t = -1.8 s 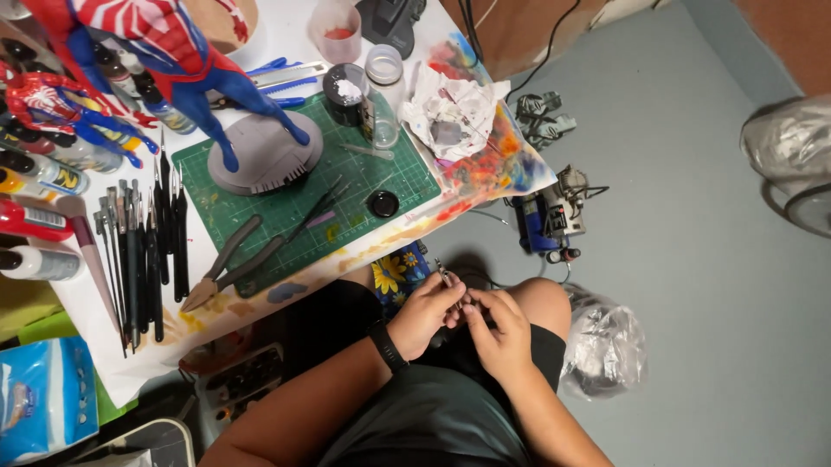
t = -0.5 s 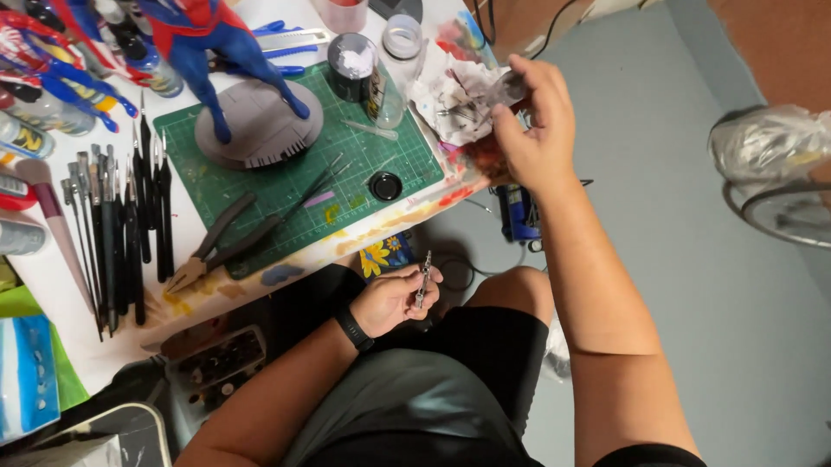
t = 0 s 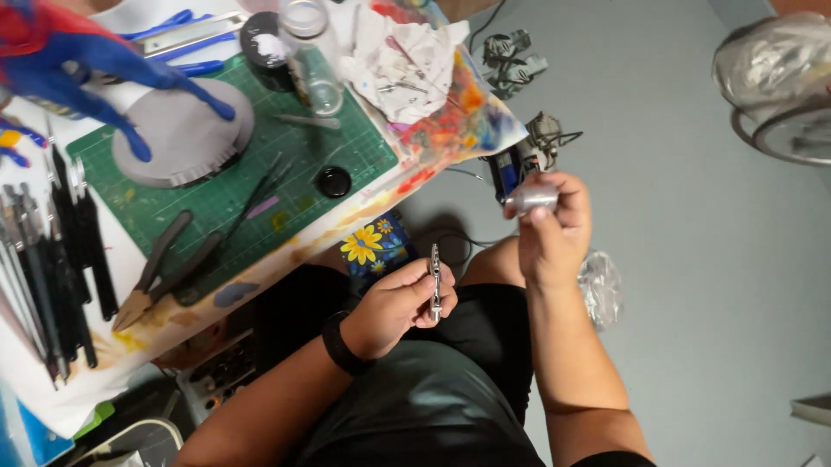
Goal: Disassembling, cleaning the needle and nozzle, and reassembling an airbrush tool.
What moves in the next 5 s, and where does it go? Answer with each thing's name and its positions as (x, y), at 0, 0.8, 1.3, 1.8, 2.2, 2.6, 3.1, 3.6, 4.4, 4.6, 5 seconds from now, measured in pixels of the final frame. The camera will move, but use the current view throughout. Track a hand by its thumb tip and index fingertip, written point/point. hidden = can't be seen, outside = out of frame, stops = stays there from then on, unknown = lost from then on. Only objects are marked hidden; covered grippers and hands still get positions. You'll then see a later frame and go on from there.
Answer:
silver airbrush body: (435, 282) (463, 286) (460, 289) (461, 292) (460, 293) (460, 295) (455, 289) (459, 286) (452, 272) stops
translucent airbrush paint cup: (535, 198) (508, 259) (507, 265) (503, 263) (500, 263) (500, 263) (494, 276) (492, 285) (484, 276) stops
left hand: (434, 278)/(455, 279) (464, 281)/(478, 285) (460, 283)/(474, 286) (463, 287)/(476, 291) (462, 290)/(475, 296) (460, 292)/(477, 297) (458, 289)/(470, 290) (465, 289)/(471, 286) (459, 283)/(465, 276) (458, 282)/(463, 275) (458, 285)/(464, 285)
right hand: (537, 208)/(552, 179) (519, 268)/(518, 244) (520, 270)/(519, 247) (516, 270)/(516, 245) (508, 270)/(511, 246) (509, 270)/(511, 246) (500, 290)/(509, 255) (485, 297)/(504, 270) (494, 291)/(490, 254) (487, 288)/(483, 260) (501, 279)/(485, 268)

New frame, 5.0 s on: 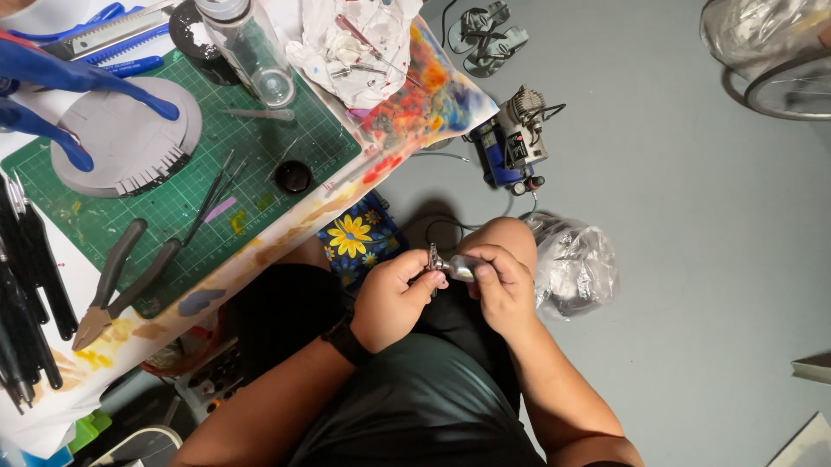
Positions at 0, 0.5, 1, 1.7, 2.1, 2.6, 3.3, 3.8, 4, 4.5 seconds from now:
silver airbrush body: (434, 262) (431, 262) (437, 280) (429, 263) (425, 257) stops
translucent airbrush paint cup: (464, 267) (464, 265) (468, 273) (463, 269) (457, 262) (454, 261) (457, 260) (463, 262) (446, 269) (457, 263)
left hand: (438, 273)/(445, 272) (441, 269)/(442, 267) (435, 265)/(444, 257) (440, 270)/(441, 269) (433, 265)/(442, 263) (431, 263)/(440, 259) (432, 263)/(438, 256) (432, 265)/(435, 257) stops
right hand: (482, 263)/(466, 252) (483, 268)/(479, 236) (486, 277)/(457, 265) (457, 286)/(466, 240) (455, 275)/(462, 242) (470, 266)/(468, 236) (450, 272)/(452, 243) (471, 245)/(458, 256) (443, 283)/(447, 243) (444, 277)/(445, 248)

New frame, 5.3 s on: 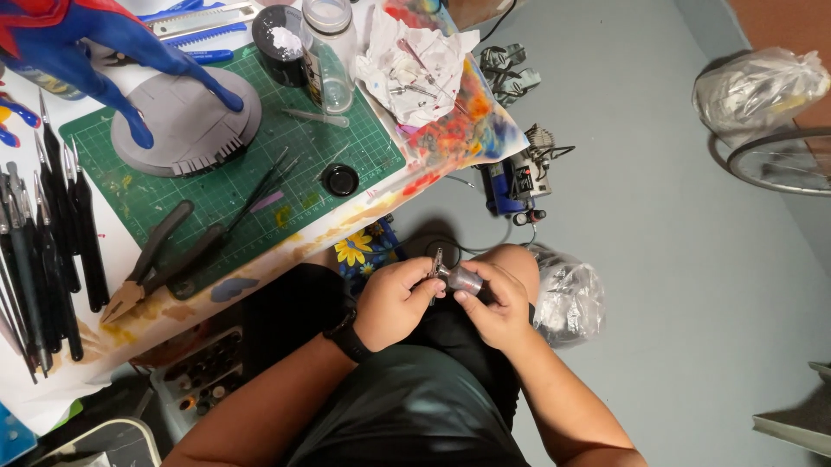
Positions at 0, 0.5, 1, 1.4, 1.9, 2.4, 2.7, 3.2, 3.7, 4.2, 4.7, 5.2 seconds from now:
silver airbrush body: (439, 269) (441, 279) (438, 277) (447, 252) (394, 234) (370, 227) (377, 237) (391, 267) (360, 290) (276, 300) (294, 290) (326, 294)
translucent airbrush paint cup: (465, 282) (464, 285) (468, 287) (469, 246) (397, 225) (392, 245) (390, 267) (394, 311) (339, 331) (251, 345) (266, 329) (295, 331)
small crumpled tissue wad: hidden hidden hidden hidden (406, 61) (390, 56) (426, 119) (404, 249) (371, 288) (296, 291) (314, 280) (347, 285)
black tweezers: (255, 195) (255, 195) (255, 195) (255, 195) (255, 195) (255, 195) (255, 195) (255, 195) (255, 195) (268, 199) (424, 182) (426, 237)
left hand: (442, 280)/(445, 281) (446, 279)/(444, 271) (446, 279)/(446, 275) (449, 247)/(456, 243) (391, 214)/(398, 229) (370, 223)/(389, 221) (372, 235)/(392, 235) (382, 279)/(388, 216) (343, 293)/(364, 269) (255, 310)/(277, 280) (275, 297)/(294, 268) (305, 299)/(331, 277)
right hand: (450, 294)/(460, 264) (447, 298)/(458, 268) (450, 309)/(469, 270) (433, 309)/(463, 256) (464, 159)/(463, 145) (393, 52)/(397, 47) (435, 114)/(438, 113) (414, 245)/(411, 245) (370, 287)/(371, 282) (227, 192)/(231, 187) (368, 224)/(376, 223) (372, 266)/(381, 262)

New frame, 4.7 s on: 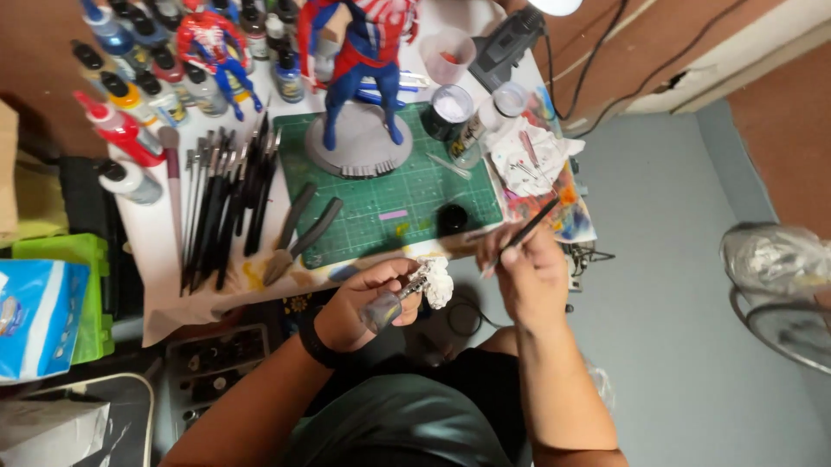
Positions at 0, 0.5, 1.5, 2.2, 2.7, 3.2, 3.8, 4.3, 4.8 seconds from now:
silver airbrush body: (413, 285) (433, 297) (438, 299) (438, 303) (441, 309) (443, 305) (443, 313) (442, 318) (446, 313)
translucent airbrush paint cup: (380, 311) (398, 321) (404, 321) (402, 324) (407, 328) (407, 322) (404, 328) (405, 333) (411, 333)
small crumpled tissue wad: (435, 282) (455, 295) (458, 298) (457, 302) (463, 307) (463, 303) (462, 311) (463, 317) (465, 310)
black tweezers: (522, 233) (507, 278) (509, 288) (510, 289) (512, 294) (512, 290) (505, 287) (500, 284) (520, 309)
left hand: (396, 287)/(418, 268) (416, 296)/(439, 285) (422, 295)/(443, 293) (419, 300)/(445, 295) (426, 303)/(445, 299) (429, 301)/(440, 295) (429, 306)/(447, 303) (433, 312)/(455, 311) (432, 309)/(454, 306)
right hand: (507, 248)/(507, 250) (495, 283)/(501, 282) (492, 288)/(498, 287) (497, 290)/(504, 290) (495, 296)/(503, 295) (504, 293)/(508, 291) (505, 288)/(507, 288) (492, 289)/(493, 291) (500, 305)/(510, 306)

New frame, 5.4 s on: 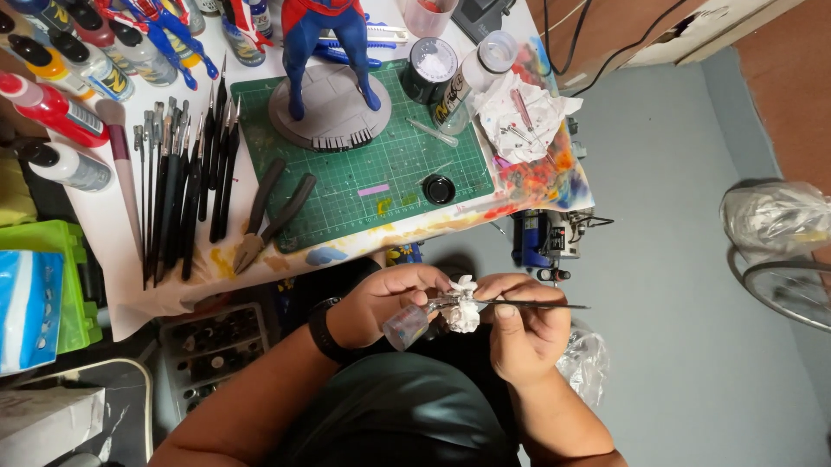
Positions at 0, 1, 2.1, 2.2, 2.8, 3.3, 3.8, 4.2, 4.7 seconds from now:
translucent airbrush paint cup: (405, 327) (426, 338) (428, 347) stops
black tweezers: (530, 304) (516, 356) (516, 283) (516, 283) (516, 284) (517, 311) (518, 310) (524, 292) (521, 291)
left hand: (427, 295)/(447, 288) (436, 287)/(458, 302) (464, 311)/(428, 315) (464, 310)/(429, 314) (470, 313)/(426, 317) (471, 324)/(425, 323) (472, 316)/(433, 322) (470, 317)/(424, 318) (473, 318)/(425, 317)
right hand: (502, 306)/(509, 306) (482, 325)/(488, 327) (500, 289)/(505, 290) (500, 287)/(505, 288) (498, 291)/(504, 293) (489, 310)/(495, 313) (502, 309)/(506, 311) (509, 298)/(513, 299) (499, 296)/(506, 298)

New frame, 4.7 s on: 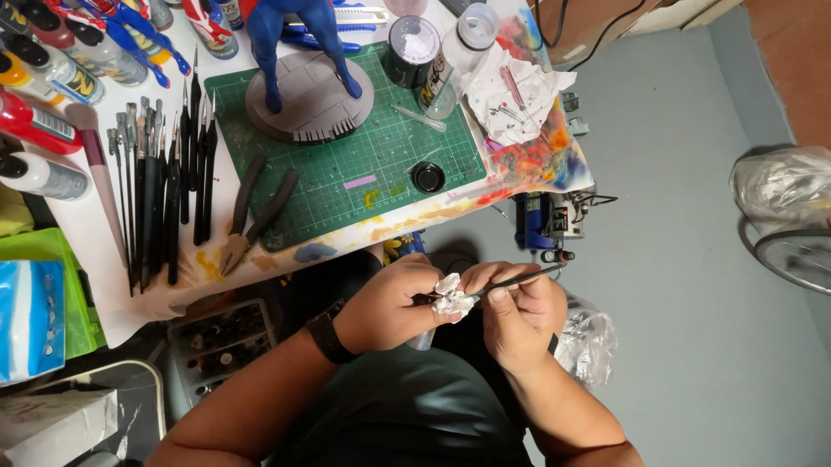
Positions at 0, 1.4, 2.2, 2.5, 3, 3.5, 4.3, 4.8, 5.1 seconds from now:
silver airbrush body: (423, 300) (427, 301) (426, 302) (427, 303) (442, 300) (444, 301) (444, 305) stops
small crumpled tissue wad: (452, 296) (459, 296) (453, 299) (455, 299) (463, 299) (459, 296) (460, 302) (459, 304) (462, 316)
black tweezers: (515, 280) (529, 297) (517, 284) (517, 306) (520, 355) (522, 319) (518, 330) (503, 363) (516, 307)
left hand: (466, 310)/(416, 311) (463, 311)/(419, 315) (465, 314)/(424, 315) (464, 312)/(427, 309) (441, 306)/(449, 304) (441, 304)/(446, 297) (446, 291)/(453, 309) (444, 308)/(439, 312) (451, 303)/(442, 328)
right hand: (493, 286)/(500, 288) (510, 299)/(514, 299) (491, 292)/(497, 296) (491, 303)/(497, 303) (482, 329)/(504, 328) (489, 318)/(505, 309) (487, 320)/(492, 318) (484, 333)/(490, 339) (498, 316)/(503, 317)

